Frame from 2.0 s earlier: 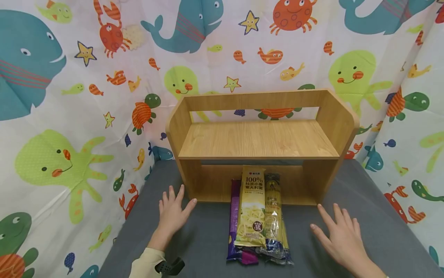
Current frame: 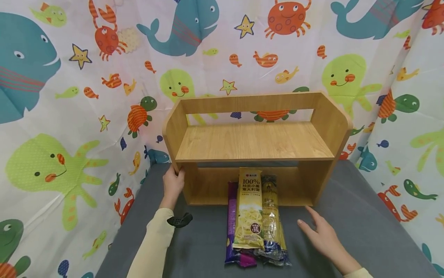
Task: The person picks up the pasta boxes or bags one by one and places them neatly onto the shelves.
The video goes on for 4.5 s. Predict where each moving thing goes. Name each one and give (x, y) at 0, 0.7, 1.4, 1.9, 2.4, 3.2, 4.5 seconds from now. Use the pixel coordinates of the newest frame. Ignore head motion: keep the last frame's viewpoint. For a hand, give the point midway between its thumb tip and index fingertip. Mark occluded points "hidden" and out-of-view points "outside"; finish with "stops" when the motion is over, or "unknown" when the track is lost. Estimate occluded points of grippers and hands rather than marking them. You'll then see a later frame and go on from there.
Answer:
yellow spaghetti bag with navy ends: (271, 217) (270, 218) (271, 218) (276, 226) (290, 240) (258, 228) (224, 150)
right hand: (302, 211) (273, 206) (270, 206) (277, 215) (292, 231) (258, 219) (229, 142)

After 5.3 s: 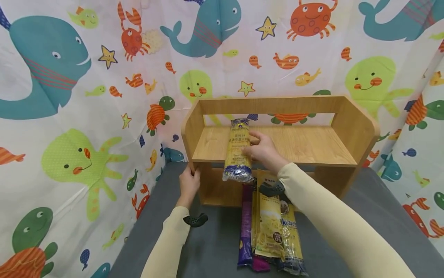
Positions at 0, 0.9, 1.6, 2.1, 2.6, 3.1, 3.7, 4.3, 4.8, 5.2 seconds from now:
yellow spaghetti bag with navy ends: (239, 148) (239, 149) (225, 146) (208, 145) (204, 145) stops
right hand: (248, 140) (239, 166) (223, 166) (204, 165) (200, 165) (232, 174) (297, 196) (294, 211) (273, 209) (271, 208)

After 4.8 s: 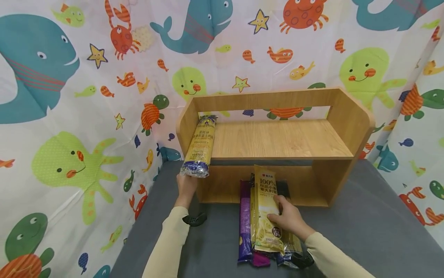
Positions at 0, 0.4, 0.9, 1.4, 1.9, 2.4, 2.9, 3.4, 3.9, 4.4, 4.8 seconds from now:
pale yellow 100% pasta bag: (267, 209) (265, 209) (265, 208) (266, 211) (275, 225) (280, 233) (272, 234) (269, 229) (261, 197) (243, 166) (235, 150)
right hand: (271, 205) (269, 204) (266, 203) (267, 206) (275, 219) (280, 225) (273, 229) (269, 220) (258, 179) (245, 154) (244, 141)

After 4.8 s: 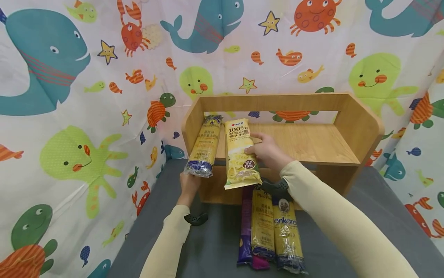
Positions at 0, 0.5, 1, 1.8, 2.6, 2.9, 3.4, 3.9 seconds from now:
pale yellow 100% pasta bag: (240, 151) (231, 145) stops
right hand: (249, 142) (242, 138) (241, 137) (263, 140) (323, 193) (325, 210) (309, 221) (294, 220)

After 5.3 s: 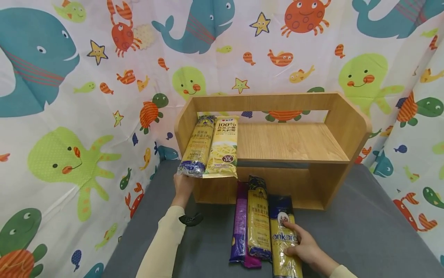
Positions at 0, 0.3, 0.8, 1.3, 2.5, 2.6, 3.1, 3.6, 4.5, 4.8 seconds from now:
blue and yellow Ankara spaghetti bag: (284, 240) (297, 247) (328, 248) hidden (264, 164) (262, 160) (253, 146) stops
right hand: (286, 236) (299, 243) (325, 238) unknown

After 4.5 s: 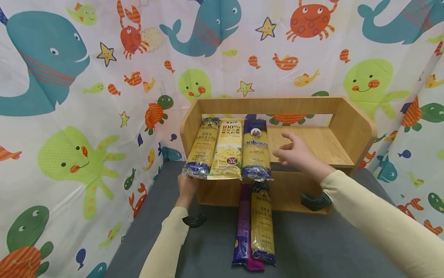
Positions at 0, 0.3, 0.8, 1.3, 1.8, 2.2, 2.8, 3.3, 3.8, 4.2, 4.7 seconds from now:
yellow spaghetti bag with navy ends: (262, 220) (262, 220) (262, 220) (262, 220) (262, 220) (262, 220) (263, 220) (263, 221) (268, 228) (278, 241) (297, 250)
right hand: (279, 142) (303, 155) (335, 173) (333, 200) (309, 218) (284, 220) (267, 215) (264, 212) (268, 218) (278, 230) (297, 242)

